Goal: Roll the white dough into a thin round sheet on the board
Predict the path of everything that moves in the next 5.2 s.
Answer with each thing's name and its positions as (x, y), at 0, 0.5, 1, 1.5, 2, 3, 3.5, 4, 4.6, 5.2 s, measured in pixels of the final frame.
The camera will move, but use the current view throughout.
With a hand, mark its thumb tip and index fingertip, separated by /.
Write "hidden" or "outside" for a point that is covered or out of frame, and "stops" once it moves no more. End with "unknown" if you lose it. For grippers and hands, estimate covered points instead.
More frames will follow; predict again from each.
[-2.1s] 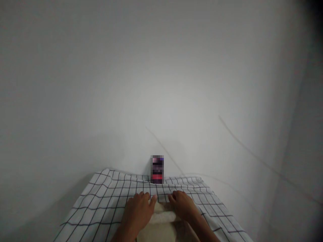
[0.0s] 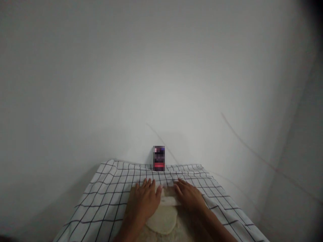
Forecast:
wooden rolling pin: (166, 201) (162, 189) (163, 198) (165, 214) (163, 215) (162, 208) (164, 211) (168, 208) (158, 228) (160, 224)
left hand: (160, 189)/(157, 184) (155, 168)/(151, 175) (155, 181)/(154, 179) (158, 211)/(155, 196) (148, 222)/(149, 210) unknown
right hand: (176, 186)/(174, 185) (171, 171)/(172, 176) (175, 189)/(173, 189) (178, 218)/(175, 205) (180, 216)/(177, 209) (167, 206)/(175, 206) (167, 206)/(174, 206) (175, 196)/(173, 201) (175, 212)/(178, 222) (174, 205)/(169, 197)

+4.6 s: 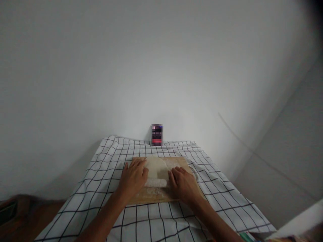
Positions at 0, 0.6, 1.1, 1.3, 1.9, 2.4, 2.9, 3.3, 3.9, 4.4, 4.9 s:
wooden rolling pin: (155, 183) (157, 180) (157, 179) (155, 172) (156, 175) (156, 178) (155, 173) (157, 180) (157, 178) (159, 186) (164, 180)
left hand: (144, 167)/(147, 161) (146, 168)/(146, 160) (147, 164)/(148, 161) (146, 155)/(145, 159) (147, 157)/(147, 159) (147, 166)/(149, 162) (147, 158)/(146, 159) (149, 168)/(148, 161) (150, 166)/(149, 160) (151, 180)/(149, 166) (158, 178)/(157, 169)
right hand: (170, 172)/(171, 179) (169, 168)/(165, 164) (166, 164)/(163, 163) (162, 157)/(160, 158) (165, 161)/(163, 158) (165, 167)/(163, 163) (161, 157)/(160, 158) (167, 171)/(165, 164) (165, 166)/(163, 163) (168, 182)/(167, 172) (174, 166)/(177, 176)

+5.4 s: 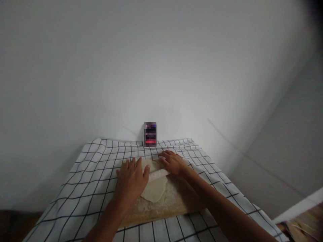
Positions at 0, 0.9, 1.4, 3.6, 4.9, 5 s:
wooden rolling pin: (155, 175) (151, 171) (151, 170) (151, 167) (175, 143) (176, 141)
left hand: (147, 167)/(141, 159) (145, 160)/(140, 156) (144, 157)/(139, 155) (138, 153)/(138, 156) (147, 162)/(150, 163) (155, 163)/(159, 163)
right hand: (161, 158)/(159, 157) (158, 152)/(160, 159) (161, 154)/(161, 156) unknown

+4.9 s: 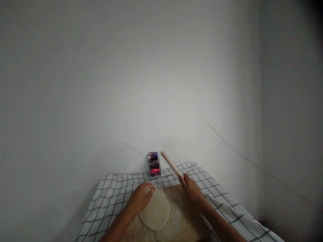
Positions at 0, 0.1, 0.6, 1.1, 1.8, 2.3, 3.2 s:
wooden rolling pin: (175, 169) (176, 166) (175, 168) (174, 170) (159, 213) (159, 207) (160, 210)
white dough sheet: (155, 210) (156, 211) (150, 221) (156, 210) stops
left hand: (152, 190)/(155, 191) (159, 191)/(163, 190) (161, 206)/(153, 201) (158, 190)/(155, 196) (146, 204)/(150, 198) (146, 199)/(148, 190) (147, 203)/(150, 198)
right hand: (180, 176)/(182, 184) (179, 173)/(180, 180) (179, 174)/(180, 182) (176, 177)/(180, 184) (165, 202)/(171, 205) (167, 191)/(165, 191) (170, 195)/(168, 191)

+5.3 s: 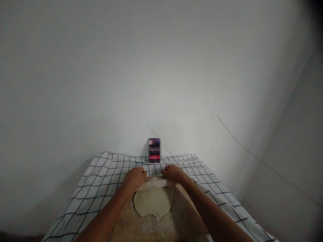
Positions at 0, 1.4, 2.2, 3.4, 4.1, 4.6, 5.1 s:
wooden rolling pin: (154, 184) (159, 199) (158, 186) (166, 194) (160, 208) (162, 196) (165, 188)
left hand: (144, 171)/(144, 177) (148, 185)/(150, 178) (148, 165)/(147, 170) (156, 177)/(159, 173) (145, 203)/(151, 184) (151, 181)/(154, 178) (157, 172)/(157, 175)

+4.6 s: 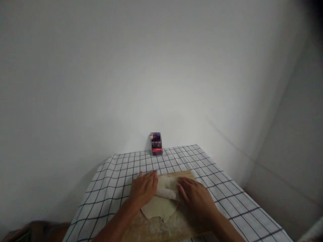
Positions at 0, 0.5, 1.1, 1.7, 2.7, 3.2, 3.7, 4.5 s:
wooden rolling pin: (167, 193) (170, 183) (167, 212) (164, 186) (169, 205) (187, 188) (179, 199) (171, 213)
left hand: (155, 179)/(158, 175) (161, 169)/(161, 171) (153, 207)/(157, 189) (153, 177)/(154, 171) (135, 209)/(142, 195) (140, 211)/(146, 199) (131, 211)/(139, 200) (162, 178)/(163, 177)
right hand: (178, 186)/(177, 185) (182, 172)/(180, 174) (179, 218)/(177, 201) (168, 165)/(169, 168) (186, 212)/(184, 204) (199, 203)/(200, 201) (194, 212)/(197, 201) (185, 208)/(181, 207)

